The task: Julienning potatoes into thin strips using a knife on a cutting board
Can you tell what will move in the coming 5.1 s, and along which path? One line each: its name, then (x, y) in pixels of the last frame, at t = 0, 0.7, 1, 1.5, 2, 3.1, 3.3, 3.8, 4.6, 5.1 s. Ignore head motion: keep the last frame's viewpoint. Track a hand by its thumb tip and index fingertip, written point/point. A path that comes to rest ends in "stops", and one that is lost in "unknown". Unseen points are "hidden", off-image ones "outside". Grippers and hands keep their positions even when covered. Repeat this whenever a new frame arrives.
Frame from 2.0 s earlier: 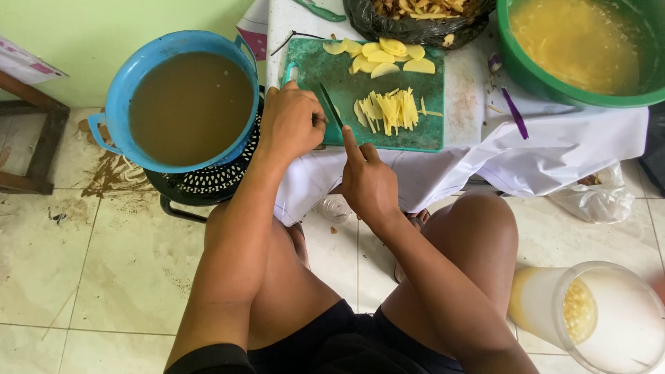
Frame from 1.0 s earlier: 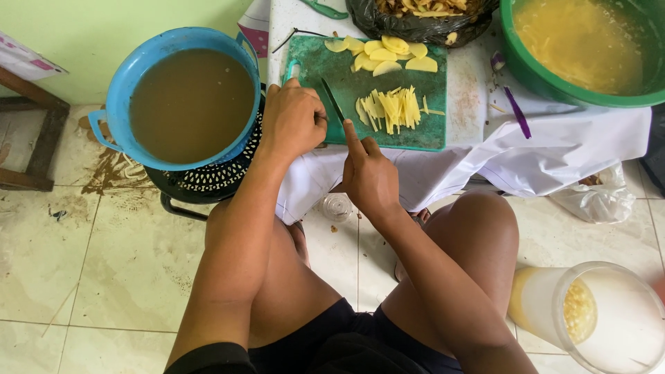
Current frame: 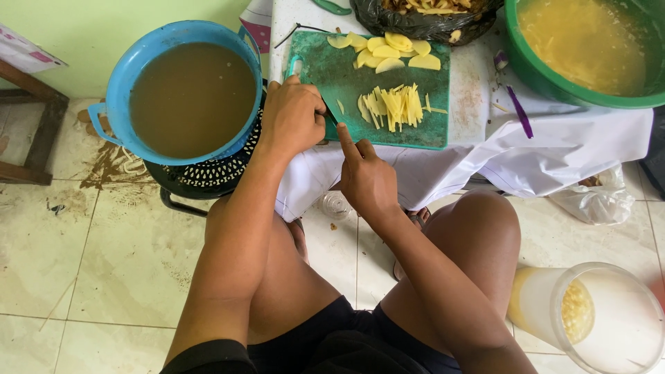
black-handled kitchen knife: (334, 118) (348, 115) (367, 124) (374, 125) (391, 125) (445, 99) (450, 101) (450, 101) (362, 124) (359, 129)
left hand: (316, 113)/(323, 114) (305, 104)/(318, 101) (333, 122)/(357, 112) (362, 123)/(377, 112) (370, 126)/(388, 118) (385, 68)/(377, 63) (381, 73)/(376, 67) (388, 70)/(385, 68) (317, 107)/(317, 107) (315, 109)/(323, 121)
right hand: (351, 157)/(339, 123) (371, 158)/(362, 127) (384, 155)/(366, 131) (388, 153)/(368, 129) (403, 153)/(386, 126) (449, 138)/(456, 104) (452, 139)/(462, 106) (453, 140)/(463, 105) (378, 151)/(370, 122) (373, 155)/(368, 128)

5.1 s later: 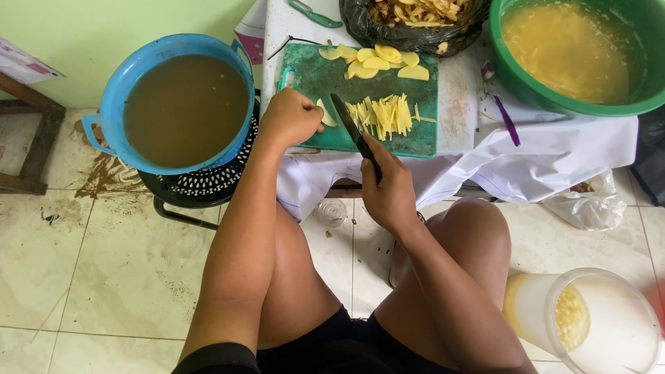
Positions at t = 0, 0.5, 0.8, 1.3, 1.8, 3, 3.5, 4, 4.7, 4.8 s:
black-handled kitchen knife: (355, 135) (350, 135) (341, 131) (336, 137) (342, 126) (336, 128) (334, 132) (330, 130) (327, 138) (335, 132)
left hand: (312, 116)/(320, 127) (316, 120)/(316, 125) (318, 125)/(319, 121) (321, 125)/(327, 125) (320, 125)/(326, 127) (318, 126)/(323, 128) (317, 127)/(321, 129) (318, 126)/(321, 128) (302, 99)/(310, 97) (303, 102)/(311, 99)
right hand: (369, 160)/(364, 134) (363, 165)/(356, 138) (356, 173)/(350, 142) (351, 184)/(343, 145) (356, 176)/(349, 139) (348, 174)/(342, 137) (349, 183)/(341, 145) (344, 177)/(338, 140) (346, 185)/(335, 150) (352, 179)/(344, 145)

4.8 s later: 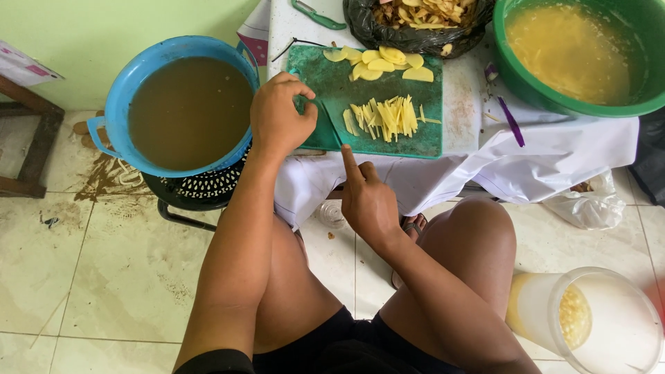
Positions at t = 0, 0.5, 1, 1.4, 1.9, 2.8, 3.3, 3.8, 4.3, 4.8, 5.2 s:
black-handled kitchen knife: (336, 133) (388, 119) (435, 113) (441, 112) (420, 115) (349, 138) (336, 128) (334, 131) (333, 131) (331, 131) (328, 125)
yellow potato slice: hidden hidden hidden hidden (357, 66) (321, 120) stops
left hand: (303, 103)/(311, 100) (328, 100)/(335, 95) (379, 71)/(375, 55) (384, 69)/(381, 60) (350, 76)/(353, 65) (315, 106)/(326, 109) (317, 123)/(320, 120) stops
right hand: (352, 180)/(344, 146) (399, 151)/(397, 120) (444, 150)/(447, 120) (449, 149)/(452, 119) (429, 150)/(433, 119) (364, 167)/(357, 138) (356, 173)/(345, 142) (354, 177)/(339, 143) (355, 178)/(340, 143) (353, 178)/(338, 142) (349, 171)/(335, 136)

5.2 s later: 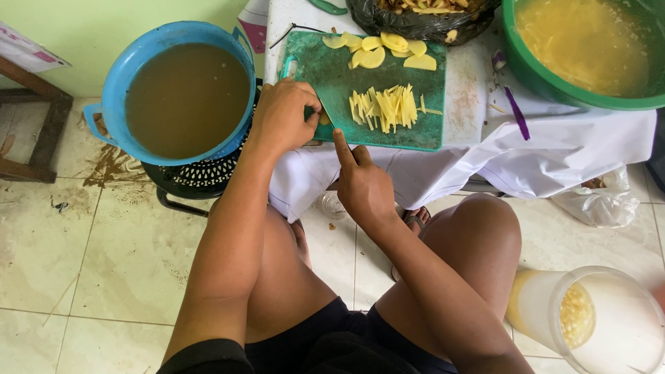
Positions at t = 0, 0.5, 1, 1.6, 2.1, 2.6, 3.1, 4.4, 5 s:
black-handled kitchen knife: (328, 118) (343, 114) (331, 122) (329, 121) (335, 110) (329, 122) (326, 118) (326, 119) (334, 108)
right hand: (349, 166)/(336, 130) (362, 163)/(351, 127) (351, 171)/(337, 134) (348, 171)/(335, 132) (353, 159)/(343, 121) (350, 171)/(336, 133) (345, 167)/(332, 129) (344, 169)/(333, 132) (350, 157)/(340, 121)

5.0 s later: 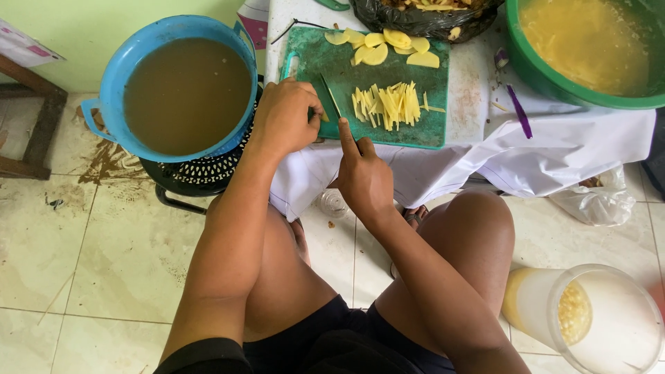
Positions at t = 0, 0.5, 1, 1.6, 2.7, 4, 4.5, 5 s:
black-handled kitchen knife: (336, 106) (329, 119) (325, 115) (331, 111) (325, 105) (325, 105) (336, 107) (343, 105)
right hand: (352, 155)/(341, 118) (346, 166)/(334, 130) (343, 161)/(330, 126) (348, 160)/(337, 124) (343, 152)/(332, 116) (342, 151)/(332, 115) (352, 156)/(343, 123) (356, 152)/(349, 118)

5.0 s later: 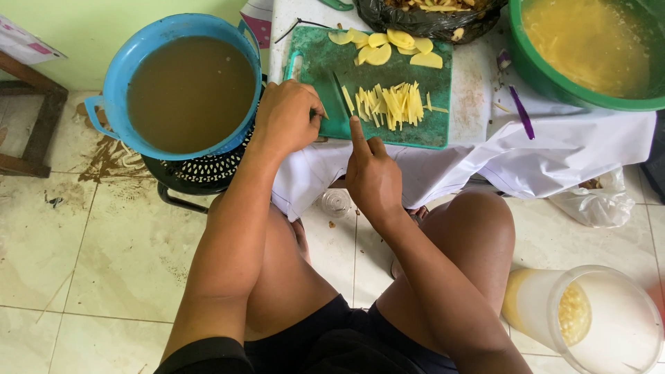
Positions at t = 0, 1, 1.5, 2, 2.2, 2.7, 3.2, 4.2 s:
black-handled kitchen knife: (346, 104) (327, 109) (333, 99) (328, 114) (326, 112) (332, 115) (340, 117) (410, 107)
left hand: (315, 115)/(321, 119) (313, 114)/(321, 113) (312, 111)/(321, 115) (304, 110)/(314, 115) (304, 108)/(315, 113) (316, 104)/(314, 112) (299, 101)/(314, 97) (379, 121)/(395, 109)
right hand: (358, 151)/(352, 117) (344, 158)/(333, 122) (349, 147)/(340, 111) (346, 160)/(336, 128) (345, 161)/(335, 125) (351, 161)/(340, 128) (361, 163)/(353, 132) (421, 147)/(409, 122)

